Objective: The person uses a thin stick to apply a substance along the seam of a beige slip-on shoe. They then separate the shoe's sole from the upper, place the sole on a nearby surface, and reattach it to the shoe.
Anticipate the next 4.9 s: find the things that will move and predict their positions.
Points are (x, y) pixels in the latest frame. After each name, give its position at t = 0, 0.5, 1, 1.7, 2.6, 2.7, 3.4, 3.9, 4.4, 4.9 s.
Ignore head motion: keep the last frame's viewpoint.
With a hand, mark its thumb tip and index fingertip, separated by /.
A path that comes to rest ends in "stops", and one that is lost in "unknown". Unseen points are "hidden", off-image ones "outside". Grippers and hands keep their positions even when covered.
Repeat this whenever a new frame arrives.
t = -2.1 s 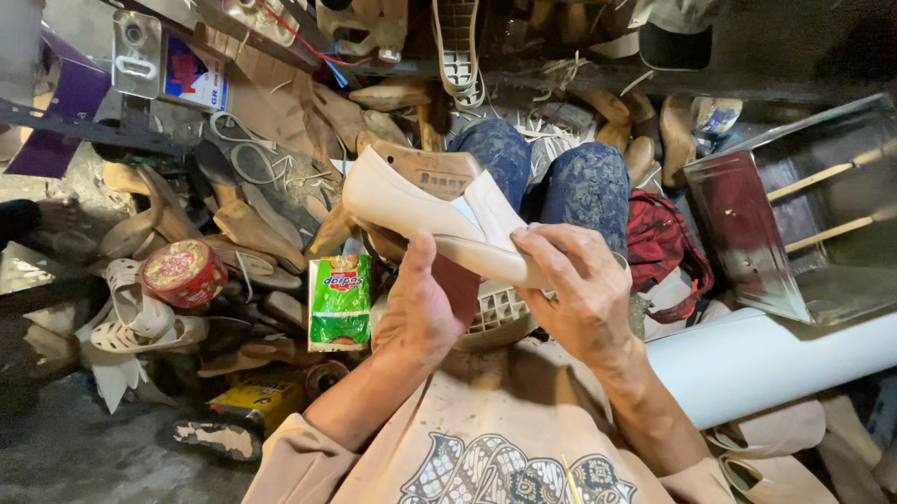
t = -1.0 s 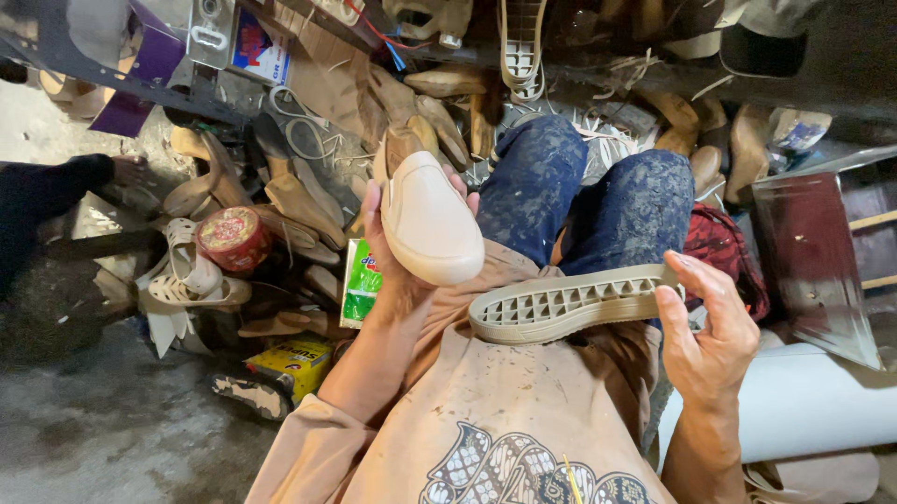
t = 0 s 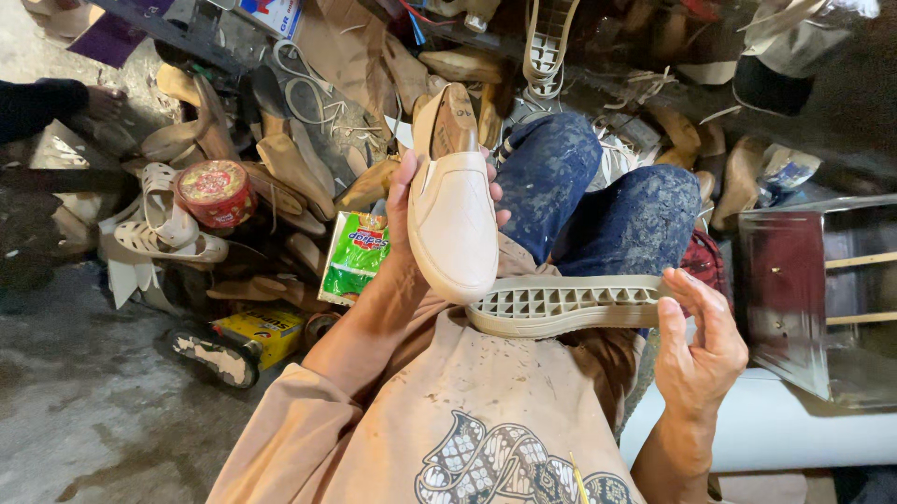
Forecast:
plain beige slip-on upper on a wooden last: (453, 200) (477, 179) (593, 233) (646, 241) hidden hidden hidden hidden hidden hidden
beige rubber sole with grid pattern: (568, 305) (568, 305) (568, 305) hidden (569, 193) (553, 176) (471, 142) (544, 251) (866, 379) outside
left hand: (411, 163)/(486, 163) (466, 198)/(472, 151) (572, 302)/(565, 204) (589, 306)/(639, 319) (544, 254)/(552, 177) (532, 244)/(539, 161) (464, 215)/(452, 117) (546, 294)/(613, 271) (556, 201)/(541, 134) (558, 200)/(549, 139)
right hand: (673, 306)/(681, 285) (661, 304)/(666, 281) (628, 315)/(620, 284) (696, 356)/(654, 267) unknown

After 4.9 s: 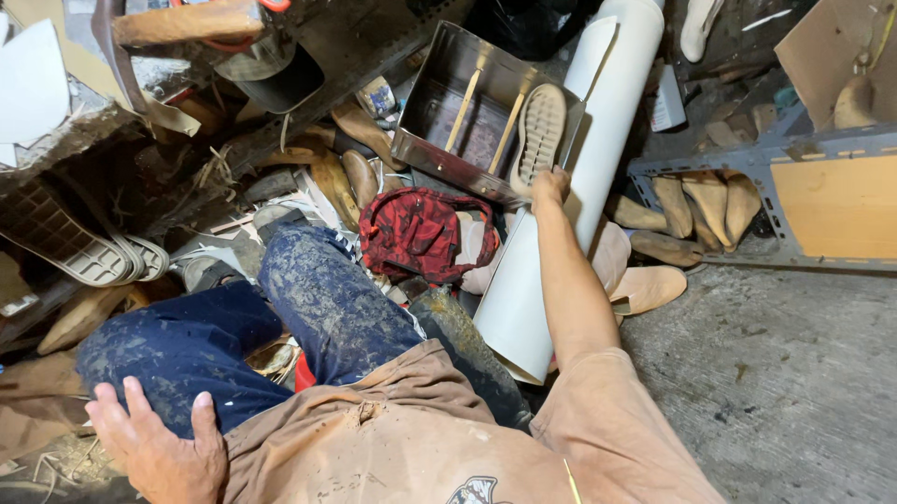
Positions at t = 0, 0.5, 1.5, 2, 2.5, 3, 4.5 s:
beige rubber sole with grid pattern: (538, 137) (525, 139) (440, 75) (443, 86) (550, 127) (547, 129) (528, 161)
beige rubber sole with grid pattern: (67, 238) (67, 238) (67, 238) (67, 238) (67, 238) (67, 238) (17, 280)
left hand: (205, 403)/(128, 388) (203, 403)/(129, 388) (188, 409)/(115, 398) (188, 409)/(114, 398) (192, 404)/(120, 393) (197, 399)/(126, 387) (32, 309)/(19, 302)
right hand: (547, 173)/(541, 171) (547, 181)/(545, 172) (446, 118)/(449, 113) (455, 123)/(455, 113) (554, 172)/(565, 157) (550, 173)/(560, 158) (289, 330)/(282, 284)

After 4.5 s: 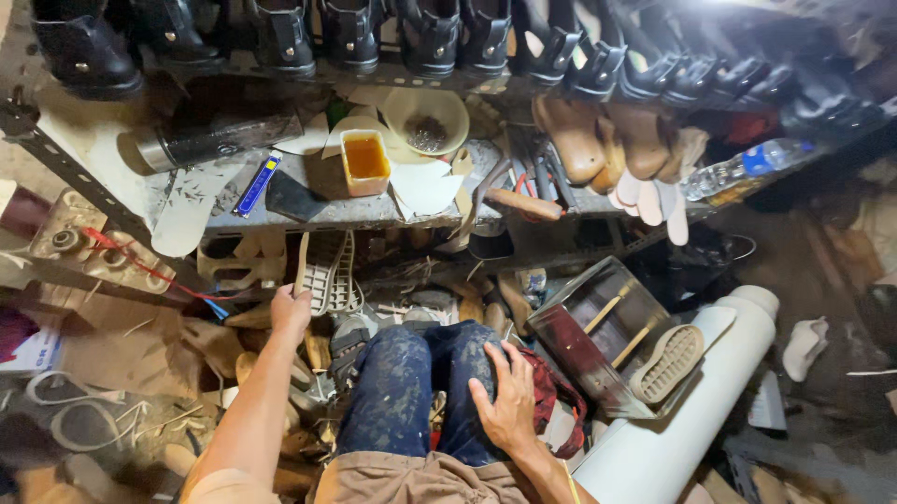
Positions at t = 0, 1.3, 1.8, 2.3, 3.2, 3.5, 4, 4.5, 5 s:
beige rubber sole with grid pattern: (311, 273) (263, 426) (294, 420) (327, 414) (365, 417) (363, 468) (371, 455) (337, 408) (326, 413)
quilted beige slip-on upper on a wooden last: hidden outside outside outside (562, 368) (552, 399) (544, 420) (417, 411) (380, 416)
left hand: (314, 292)/(304, 285) (240, 407)/(275, 394) unknown
right hand: (476, 389)/(489, 355) (760, 44)/(795, 6) outside outside/(859, 156) (564, 394)/(516, 381) (512, 423)/(513, 434) (536, 435)/(502, 451) (452, 472)/(461, 474) (430, 473)/(434, 416)

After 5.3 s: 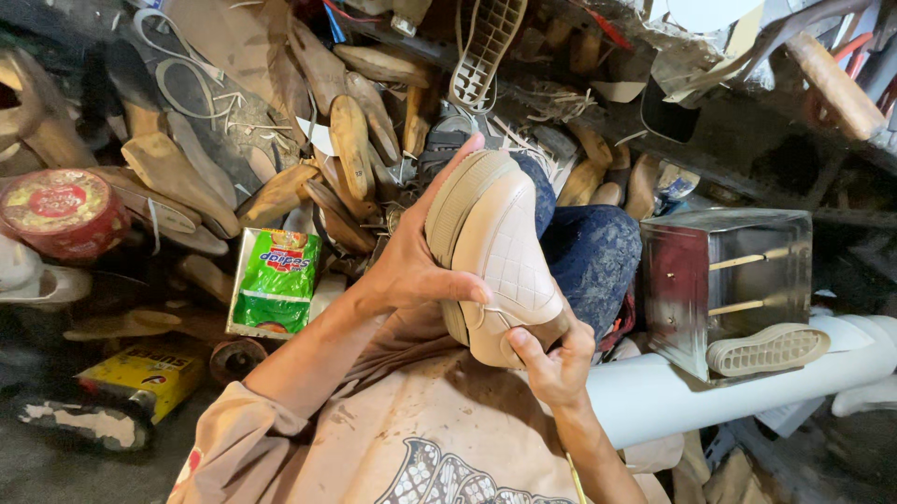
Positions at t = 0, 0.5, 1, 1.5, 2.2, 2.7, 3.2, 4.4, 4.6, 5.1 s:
beige rubber sole with grid pattern: (448, 235) (445, 246) (456, 281) (492, 342) (501, 345) (579, 309) (664, 269) (679, 283) (665, 300) (534, 298)
quilted beige slip-on upper on a wooden last: (507, 263) (502, 274) (517, 309) (567, 369) (568, 373) (630, 268) (628, 250) (655, 266) (649, 280) (516, 280)
left hand: (494, 319)/(475, 152) (493, 316)/(469, 164) (496, 317)/(469, 186) (537, 345)/(523, 258) (541, 347)/(521, 285) (542, 276)/(552, 299) (620, 282)/(616, 200) (641, 320)/(647, 247) (625, 339)/(635, 266) (464, 371)/(458, 261)
right hand: (517, 336)/(538, 287) (520, 343)/(534, 303) (523, 356)/(535, 320) (573, 399)/(575, 366) (574, 416)/(591, 367) (556, 297)/(583, 284) (643, 318)/(689, 206) (716, 254)/(651, 213) (698, 271)/(636, 228) (511, 392)/(539, 310)

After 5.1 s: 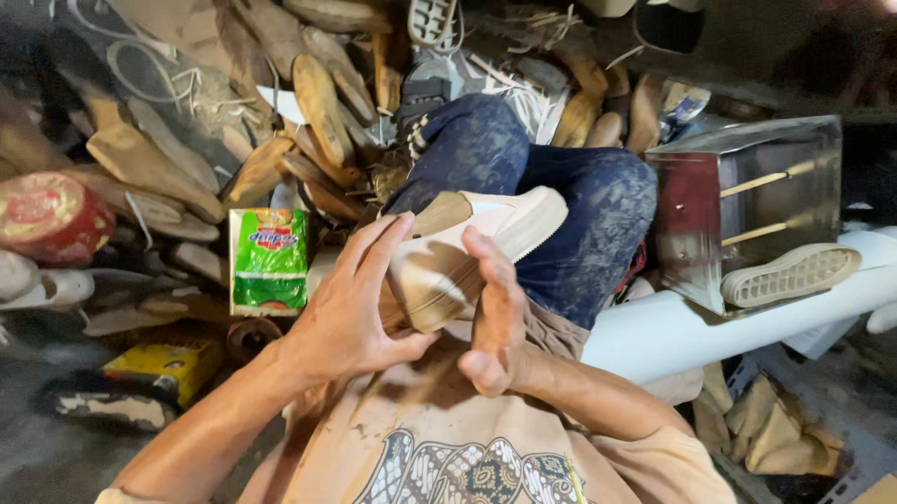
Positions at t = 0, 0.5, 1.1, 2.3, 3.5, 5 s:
beige rubber sole with grid pattern: (493, 260) (454, 288) (484, 288) (547, 355) (523, 359) (514, 385)
quilted beige slip-on upper on a wooden last: (460, 245) (436, 257) (475, 251) (545, 268) (524, 271) (522, 293)
left hand: (431, 344)/(408, 227) (381, 340)/(382, 239) (389, 317)/(388, 224) (519, 354)/(527, 348) (492, 355)/(491, 354) (493, 378)/(443, 292)
right hand: (470, 367)/(491, 275) (470, 293)/(493, 220) (560, 290)/(560, 237) (560, 375)/(585, 353) (540, 369)/(567, 351) (527, 391)/(649, 337)

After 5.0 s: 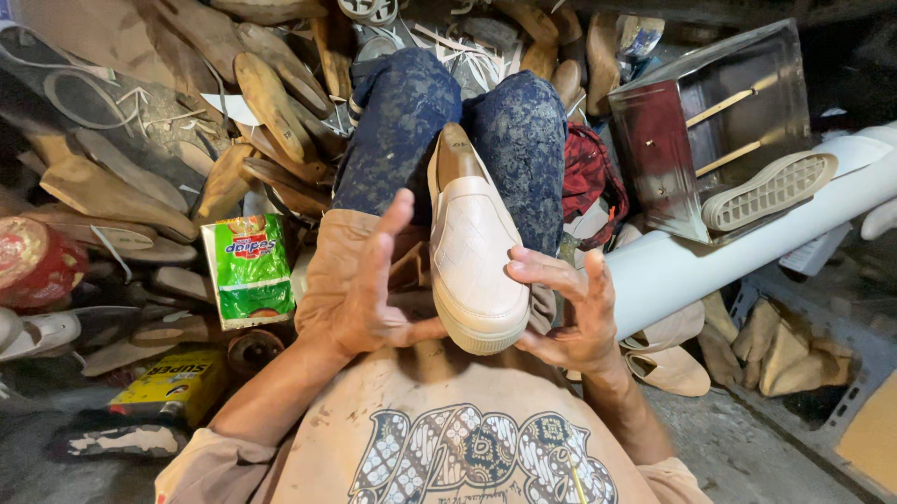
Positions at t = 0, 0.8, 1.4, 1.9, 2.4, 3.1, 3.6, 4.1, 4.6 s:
beige rubber sole with grid pattern: (481, 330) (473, 325) (483, 329) (471, 322) (480, 328) (460, 326) (433, 319) (421, 299) (409, 280)
quilted beige slip-on upper on a wooden last: (474, 238) (463, 238) (474, 240) (471, 228) (470, 235) (461, 230) (438, 224) (417, 220) (397, 217)
thin yellow stick: (577, 480) (577, 480) (577, 480) (605, 383) (586, 378) (564, 354) (531, 328) (499, 305) (471, 282)
left hand: (464, 330)/(384, 245) (460, 327)/(338, 239) (468, 355)/(476, 276) (444, 357)/(410, 260) (467, 354)/(440, 265) (451, 352)/(420, 265) (425, 350)/(368, 267) (399, 345)/(325, 262) (371, 338)/(278, 263)
right hand: (502, 338)/(604, 256) (502, 340)/(604, 250) (506, 375)/(579, 279) (619, 445)/(627, 434) (597, 405)/(569, 374) (578, 377)/(553, 357) (541, 347)/(510, 337) (510, 319)/(485, 314) (483, 294)/(463, 290)

